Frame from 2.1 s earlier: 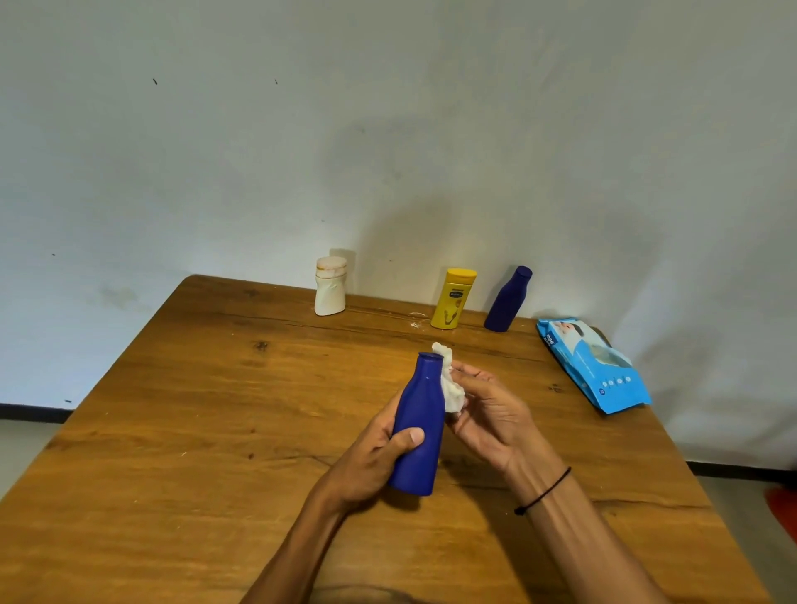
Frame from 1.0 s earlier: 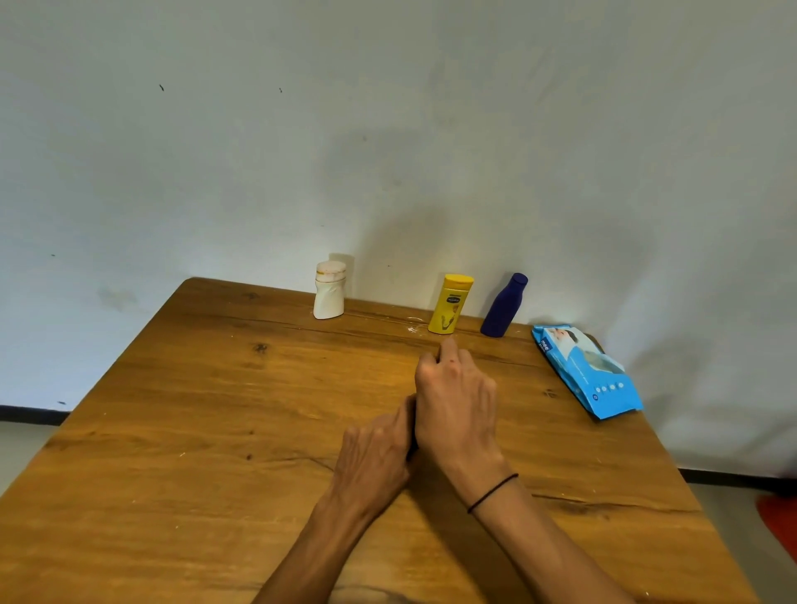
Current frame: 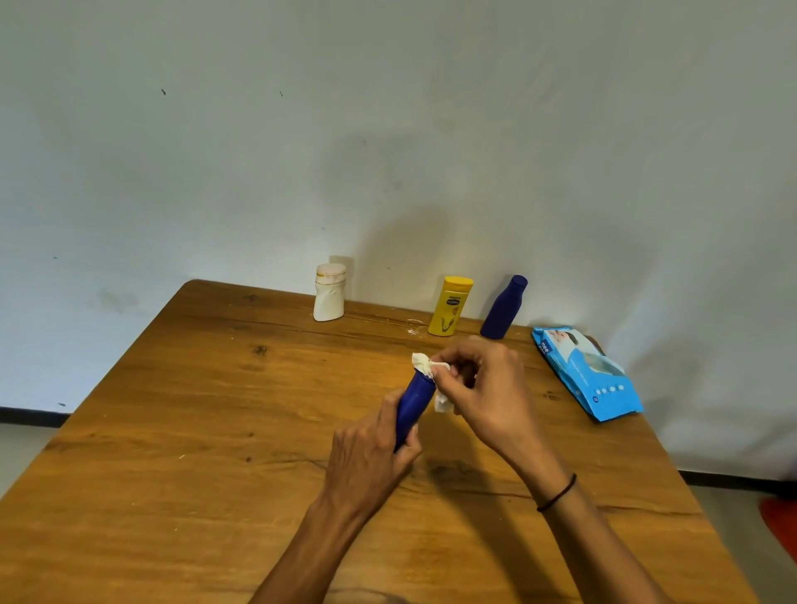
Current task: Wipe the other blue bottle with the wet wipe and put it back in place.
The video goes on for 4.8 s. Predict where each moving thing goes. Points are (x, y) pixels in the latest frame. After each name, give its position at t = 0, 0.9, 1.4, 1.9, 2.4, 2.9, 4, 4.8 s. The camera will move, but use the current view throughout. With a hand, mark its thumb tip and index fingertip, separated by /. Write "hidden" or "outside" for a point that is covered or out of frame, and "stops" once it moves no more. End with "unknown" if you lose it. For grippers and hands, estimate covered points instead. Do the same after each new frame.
dark blue plastic bottle: (411, 406) (407, 409) (404, 421) (397, 413) (403, 417) (372, 402) (390, 390) (382, 407)
crumpled white wet wipe: (430, 370) (425, 372) (402, 408) (404, 395) (415, 396) (379, 434) (386, 445) (375, 413)
left hand: (414, 429)/(403, 393) (418, 424)/(408, 393) (413, 419)/(415, 398) (407, 405)/(406, 383) (406, 406)/(415, 387) (352, 385)/(372, 375) (383, 389)/(399, 382) (358, 386)/(412, 392)
right hand: (435, 362)/(431, 357) (433, 375)/(431, 370) (416, 410)/(413, 409) (413, 395)/(410, 392) (423, 394)/(419, 394) (387, 434)/(383, 438) (402, 445)/(400, 446) (386, 417)/(384, 420)

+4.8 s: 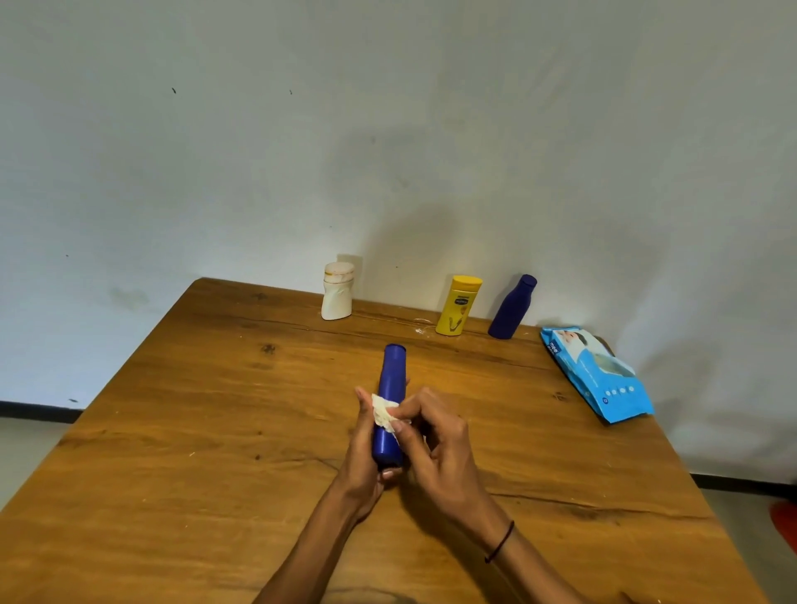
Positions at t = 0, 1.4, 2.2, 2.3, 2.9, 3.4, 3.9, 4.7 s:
dark blue plastic bottle: (391, 406) (397, 394) (384, 390) (388, 391) (381, 352) (410, 290) (403, 297) (400, 296)
crumpled white wet wipe: (385, 412) (412, 440) (424, 424) (419, 438) (424, 410) (419, 367) (415, 365) (412, 364)
left hand: (368, 385)/(421, 391) (393, 390)/(413, 384) (392, 388)/(401, 395) (393, 394)/(404, 392) (391, 361)/(386, 353) (411, 303)/(401, 283) (399, 315)/(394, 290) (346, 319)/(308, 300)
right hand: (395, 417)/(394, 419) (423, 438)/(423, 444) (435, 420)/(430, 424) (431, 427)/(426, 429) (435, 411)/(429, 411) (428, 356)/(426, 360) (422, 356)/(420, 356) (420, 357)/(419, 358)

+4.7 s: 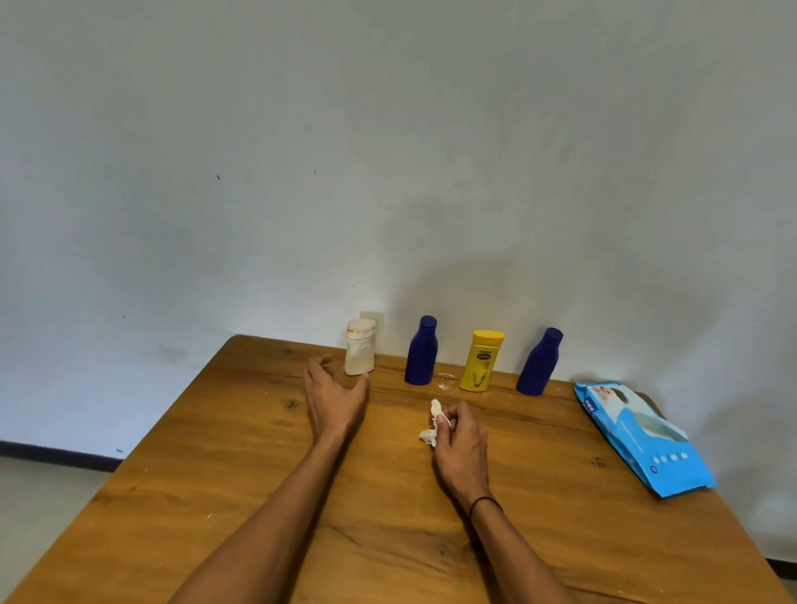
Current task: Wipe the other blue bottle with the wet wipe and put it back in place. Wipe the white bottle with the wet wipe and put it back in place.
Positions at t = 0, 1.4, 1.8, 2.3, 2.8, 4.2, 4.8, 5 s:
white bottle with peach cap: (360, 347) (374, 398) (386, 442) (380, 453) (381, 454) (393, 470) (404, 474) (396, 470)
crumpled white wet wipe: (433, 423) (435, 422) (437, 422) (408, 416) (386, 461) (377, 464) (392, 449) (377, 471)
left hand: (366, 375)/(330, 357) (363, 367)/(369, 354) (378, 405)/(384, 389) (373, 413)/(378, 400) (372, 413)/(379, 401) (386, 428)/(391, 416) stops
right hand: (441, 416)/(440, 417) (446, 412)/(444, 416) (449, 418)/(446, 401) (418, 407)/(407, 395) (398, 465)/(382, 449) (385, 472)/(379, 460) (400, 461)/(398, 438) (391, 476)/(383, 466)

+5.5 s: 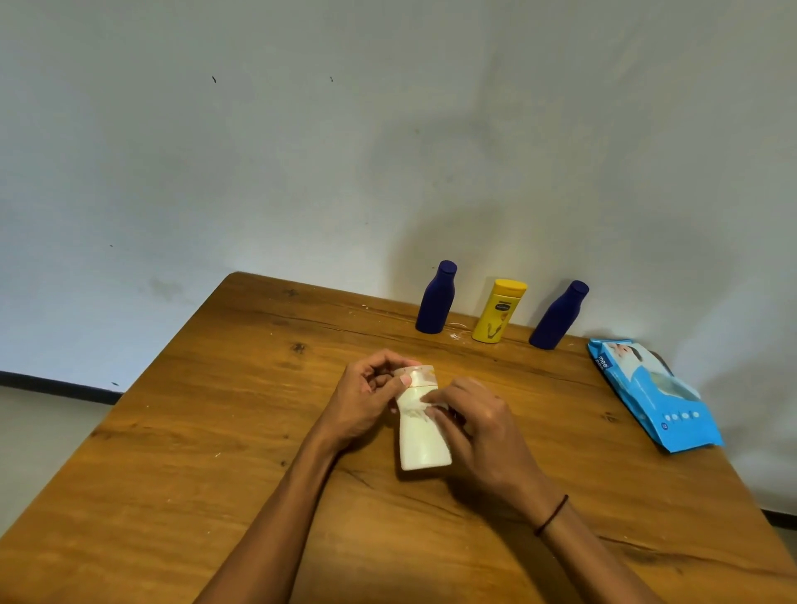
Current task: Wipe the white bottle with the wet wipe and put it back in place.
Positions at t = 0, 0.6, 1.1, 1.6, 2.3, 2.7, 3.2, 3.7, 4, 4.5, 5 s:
white bottle with peach cap: (422, 418) (404, 397) (420, 408) (408, 398) (429, 377) (438, 369) (427, 374) (436, 398) (436, 399) (413, 384) (423, 393)
crumpled white wet wipe: (420, 406) (421, 420) (415, 390) (419, 429) (461, 408) (456, 406) (429, 402) (432, 371) (438, 352) (413, 382) (425, 373)
left hand: (406, 376)/(412, 364) (389, 360)/(394, 348) (404, 368)/(407, 358) (392, 360)/(395, 351) (397, 362)/(393, 340) (433, 373)/(410, 327) (428, 379)/(410, 327) (447, 425)/(432, 338) (449, 411)/(430, 341) (413, 369)/(419, 344) (416, 374)/(432, 363)
right hand: (429, 414)/(424, 398) (429, 418)/(423, 412) (424, 398)/(422, 386) (429, 425)/(424, 423) (446, 414)/(466, 392) (448, 421)/(458, 392) (438, 411)/(442, 379) (444, 378)/(449, 350) (454, 353)/(451, 343) (428, 392)/(418, 373) (434, 397)/(436, 379)

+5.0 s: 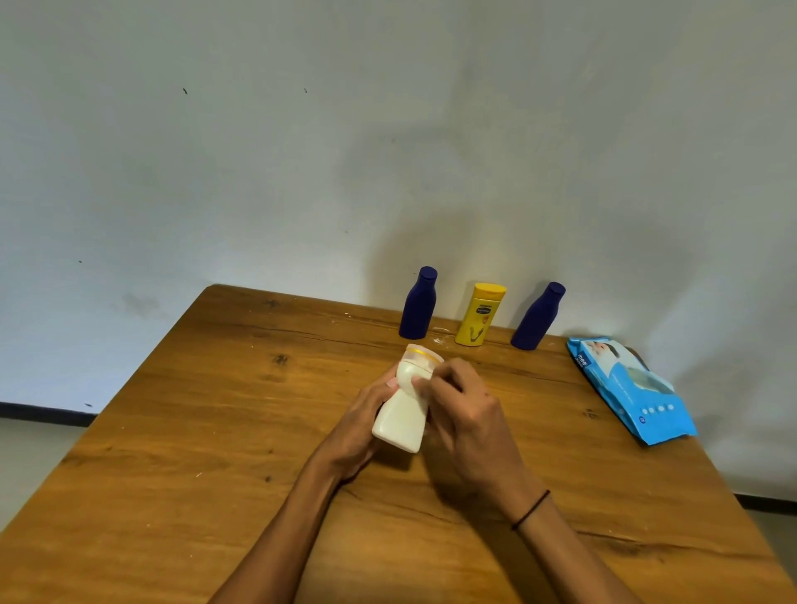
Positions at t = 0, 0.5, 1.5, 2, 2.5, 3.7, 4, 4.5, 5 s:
white bottle with peach cap: (407, 400) (399, 391) stops
crumpled white wet wipe: (408, 380) (392, 422) (394, 401) (363, 429) (392, 368) (407, 381) (404, 378) (387, 395) (406, 345)
left hand: (400, 381)/(415, 368) (393, 371)/(407, 369) (387, 373)/(404, 370) (385, 367)/(404, 378) (390, 373)/(406, 374) (385, 372)/(404, 366) (386, 369)/(405, 366) stops
right hand: (418, 403)/(420, 385) (406, 433)/(397, 428) (408, 426)/(404, 399) (380, 452)/(373, 428) (394, 399)/(400, 370) (408, 375)/(412, 357) (409, 392)/(406, 368) (401, 409)/(390, 392) (412, 379)/(413, 342)

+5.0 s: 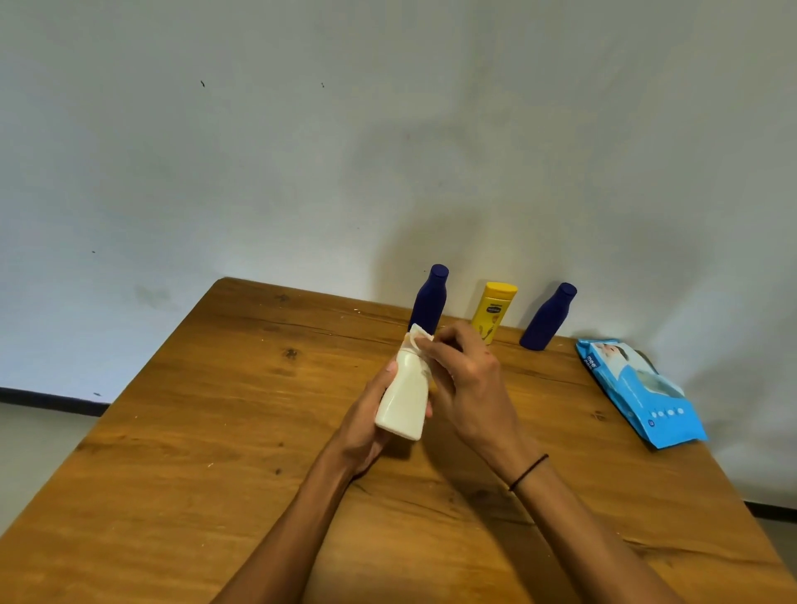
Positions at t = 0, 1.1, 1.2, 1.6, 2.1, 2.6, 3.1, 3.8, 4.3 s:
white bottle with peach cap: (406, 389) (407, 386) (412, 389) (404, 382) (413, 385) (390, 395) (403, 398) stops
crumpled white wet wipe: (418, 342) (397, 413) (415, 385) (402, 401) (429, 341) (386, 410) (411, 367) (418, 358) (420, 391)
left hand: (399, 362)/(418, 365) (402, 358)/(414, 372) (403, 367)/(419, 373) (390, 362)/(396, 358) (400, 360)/(412, 337) (395, 362)/(422, 350) (403, 381)/(417, 382) (409, 372)/(417, 379) (402, 368)/(411, 379)
right hand: (423, 376)/(425, 339) (405, 445)/(401, 405) (420, 419)/(421, 378) (416, 417)/(409, 397) (441, 356)/(437, 339) (396, 425)/(389, 406) (411, 389)/(414, 364) (410, 397)/(420, 360) (425, 418)/(424, 387)

